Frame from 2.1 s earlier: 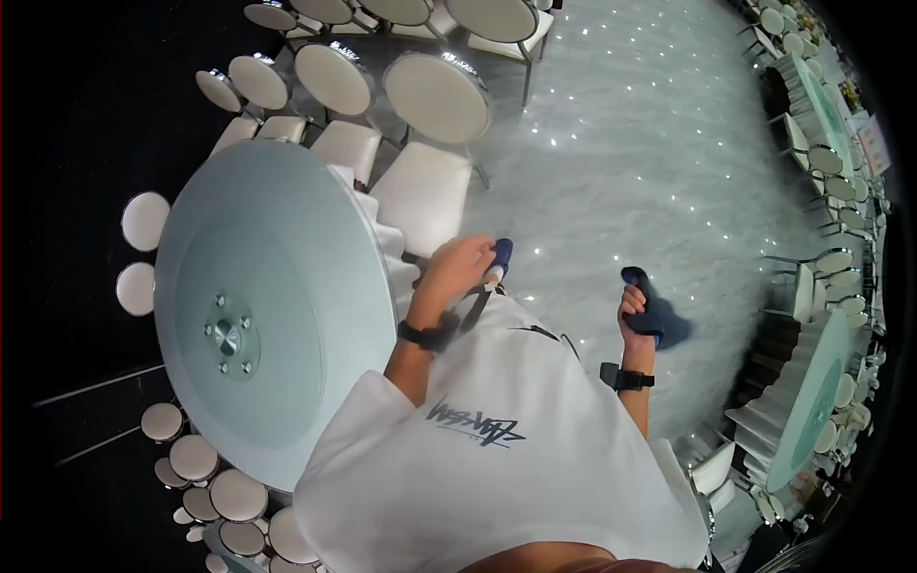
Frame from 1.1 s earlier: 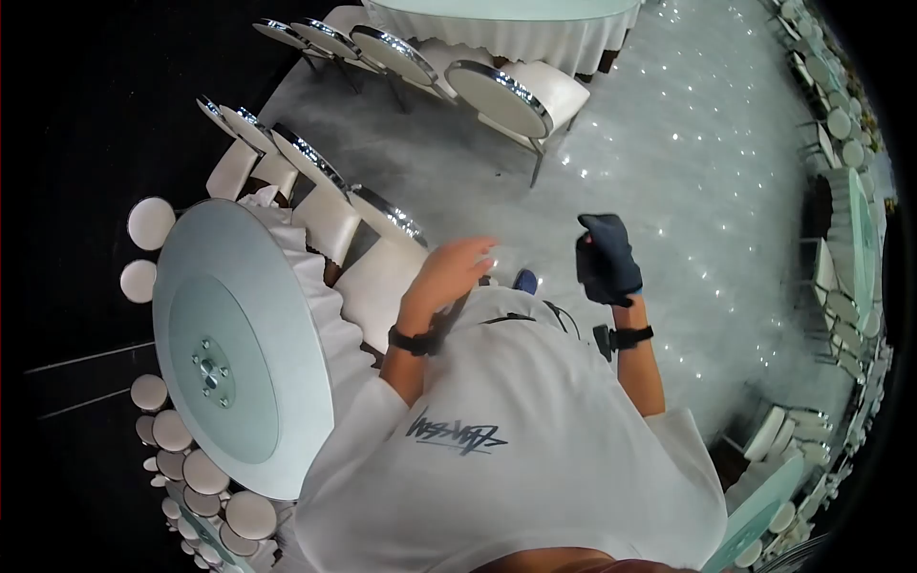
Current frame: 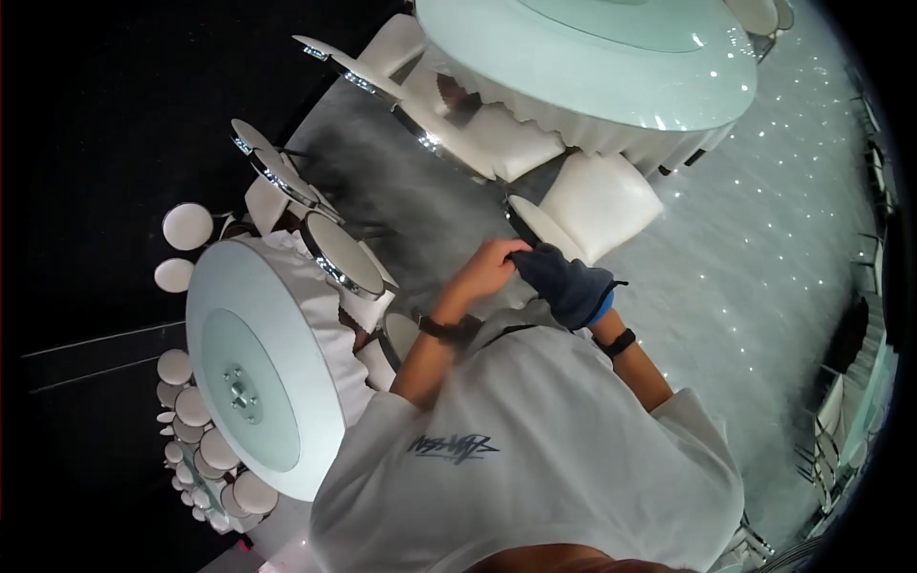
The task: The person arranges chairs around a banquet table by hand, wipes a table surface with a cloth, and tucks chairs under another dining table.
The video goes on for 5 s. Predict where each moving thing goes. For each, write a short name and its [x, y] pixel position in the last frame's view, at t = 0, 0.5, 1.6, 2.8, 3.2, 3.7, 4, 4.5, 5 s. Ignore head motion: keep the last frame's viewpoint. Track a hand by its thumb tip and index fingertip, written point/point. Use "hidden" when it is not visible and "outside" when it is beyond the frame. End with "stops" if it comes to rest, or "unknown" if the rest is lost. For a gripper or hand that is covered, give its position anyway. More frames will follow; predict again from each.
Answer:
blue and gray cleaning cloth: [567, 285] [556, 192] [562, 250] [564, 264] [542, 212] [406, 69] [409, 83] [424, 94] [423, 95]
left hand: [512, 263]/[530, 252] [476, 167]/[482, 166] [516, 235]/[552, 219] [519, 238]/[543, 226] [506, 186]/[524, 181] [386, 93]/[393, 85] [392, 112]/[408, 91] [404, 115]/[424, 105] [399, 118]/[421, 107]
right hand: [543, 272]/[537, 264] [543, 209]/[542, 185] [530, 232]/[542, 224] [525, 247]/[540, 231] [533, 229]/[545, 208] [471, 186]/[508, 156] [432, 147]/[449, 119] [441, 149]/[448, 122] [437, 151]/[444, 126]

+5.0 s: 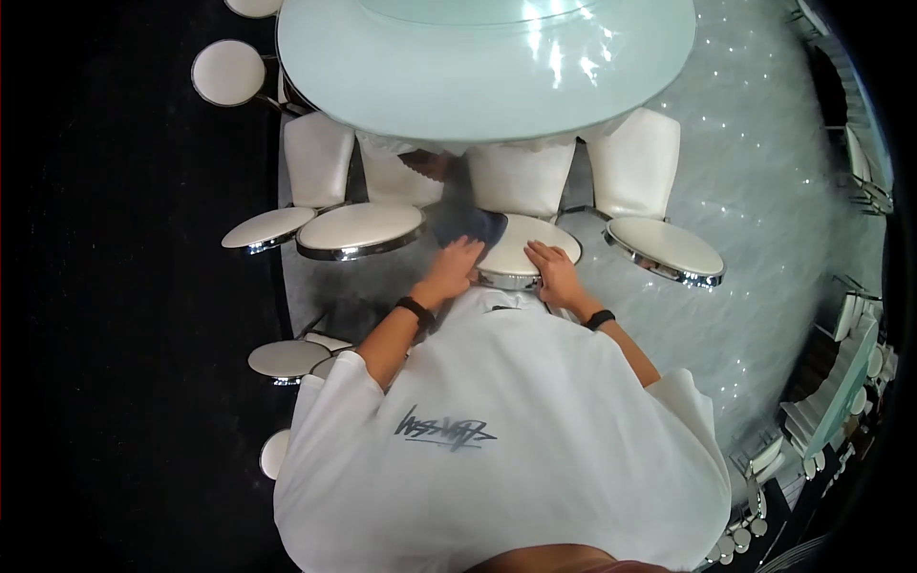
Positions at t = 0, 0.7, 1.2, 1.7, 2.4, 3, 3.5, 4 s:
blue and gray cleaning cloth: [470, 228] [452, 232] hidden hidden hidden [310, 271] hidden hidden
white round-back chair: [521, 223] [517, 214] [513, 216] [513, 216] [513, 216] [513, 216] [514, 209] [505, 208]
left hand: [471, 273]/[482, 243] [442, 262]/[452, 243] [306, 266]/[294, 234] [293, 231]/[295, 217] [305, 239]/[302, 222] [312, 258]/[300, 234] [463, 283]/[445, 250] [456, 265]/[434, 254]
right hand: [544, 279]/[528, 248] [541, 272]/[523, 237] [368, 272]/[350, 235] [341, 257]/[328, 226] [354, 251]/[334, 227] [407, 259]/[405, 222] [557, 252]/[565, 243] [541, 253]/[547, 245]

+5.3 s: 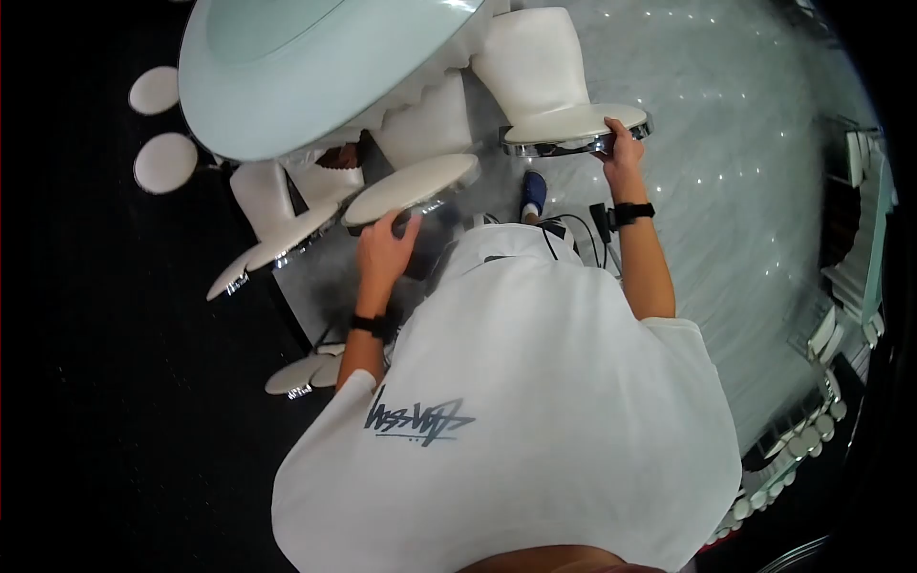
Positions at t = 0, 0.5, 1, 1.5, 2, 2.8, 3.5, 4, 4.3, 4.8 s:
blue and gray cleaning cloth: [411, 232] hidden hidden hidden [566, 214] outside hidden hidden hidden hidden
white round-back chair: [555, 97] [552, 103] [554, 102] [576, 91] [579, 91] [579, 91] hidden hidden hidden hidden
left hand: [419, 218]/[399, 207] [542, 184]/[530, 163] [530, 170]/[514, 166] [525, 164]/[519, 155] [568, 219]/[549, 219] outside unknown
right hand: [606, 117]/[610, 120] [611, 140]/[611, 141] [599, 137]/[597, 150] [639, 182]/[635, 174] [753, 187]/[749, 187] [796, 121]/[791, 122] unknown

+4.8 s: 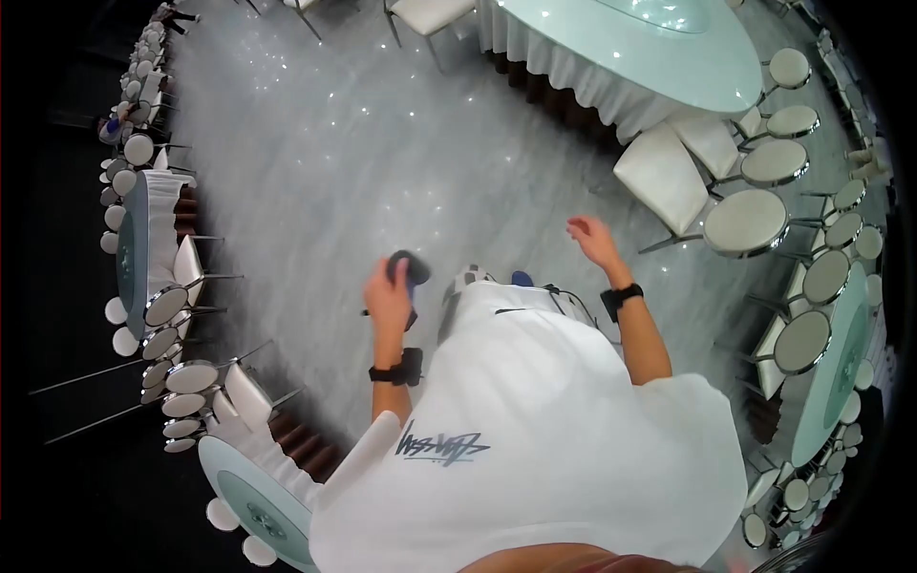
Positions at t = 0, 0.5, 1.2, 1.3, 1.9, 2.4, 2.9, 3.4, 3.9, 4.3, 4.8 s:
blue and gray cleaning cloth: [408, 275] [405, 121] outside outside outside outside outside outside outside outside outside
left hand: [403, 259]/[394, 264] [414, 104]/[394, 98] outside outside outside outside outside outside outside outside outside
right hand: [571, 227]/[569, 221] [442, 96]/[428, 79] outside outside outside unknown

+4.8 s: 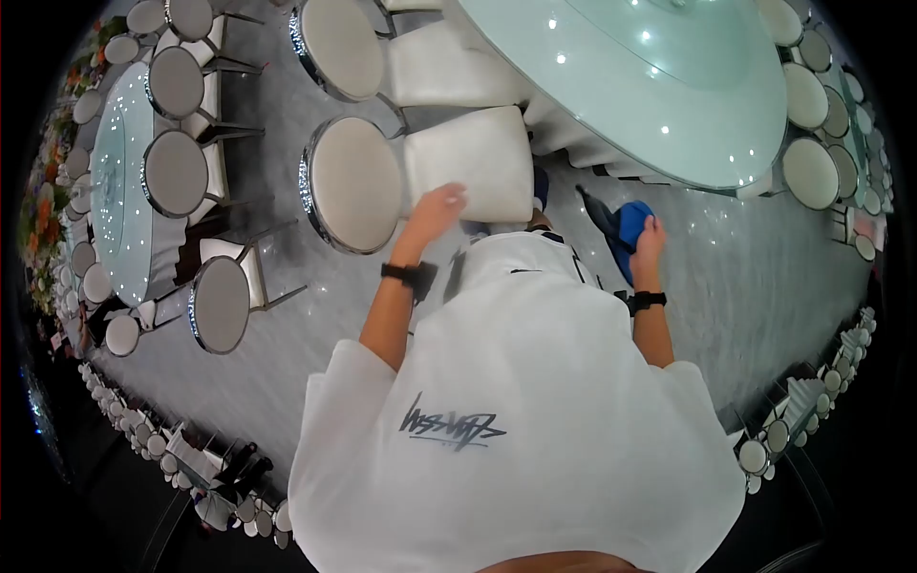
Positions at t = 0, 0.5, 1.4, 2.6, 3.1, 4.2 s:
blue and gray cleaning cloth: [622, 229] [512, 149] [485, 40] [488, 58] [582, 146] [516, 72]
left hand: [464, 200]/[462, 190] [499, 121]/[501, 122] [488, 40]/[482, 35] [493, 61]/[492, 60] [555, 127]/[564, 132] [523, 75]/[512, 67]
right hand: [647, 213]/[646, 212] [559, 123]/[544, 121] [566, 80]/[558, 55] [570, 81]/[564, 55] stops

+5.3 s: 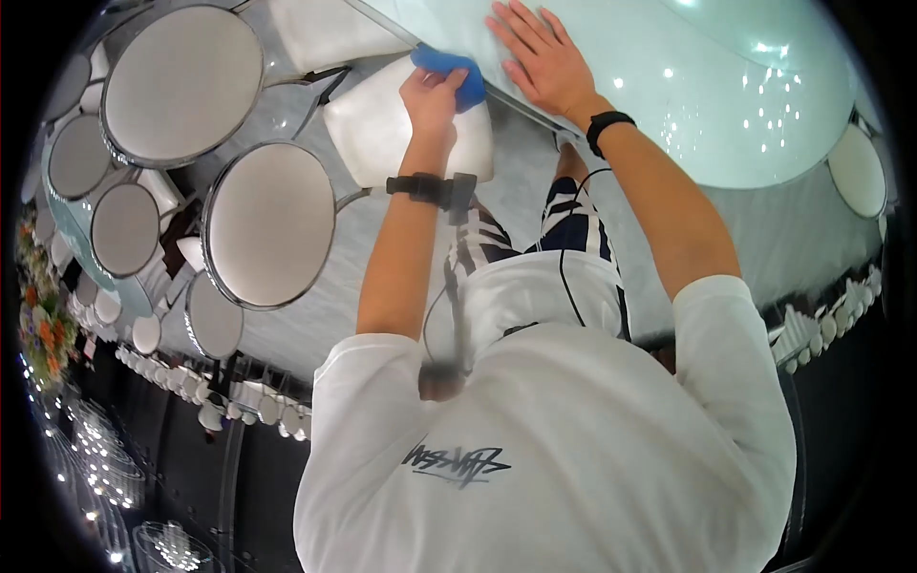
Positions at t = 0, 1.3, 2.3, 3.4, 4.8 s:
blue and gray cleaning cloth: [451, 76] [736, 241] [770, 234] [684, 168] [802, 168]
left hand: [466, 68]/[453, 59] [715, 255]/[721, 242] [739, 211]/[744, 201] [642, 185]/[661, 166] [803, 182]/[812, 157]
right hand: [509, 59]/[492, 16] [732, 238]/[734, 227] [781, 251]/[799, 242] [664, 175]/[653, 177] [801, 172]/[797, 176]

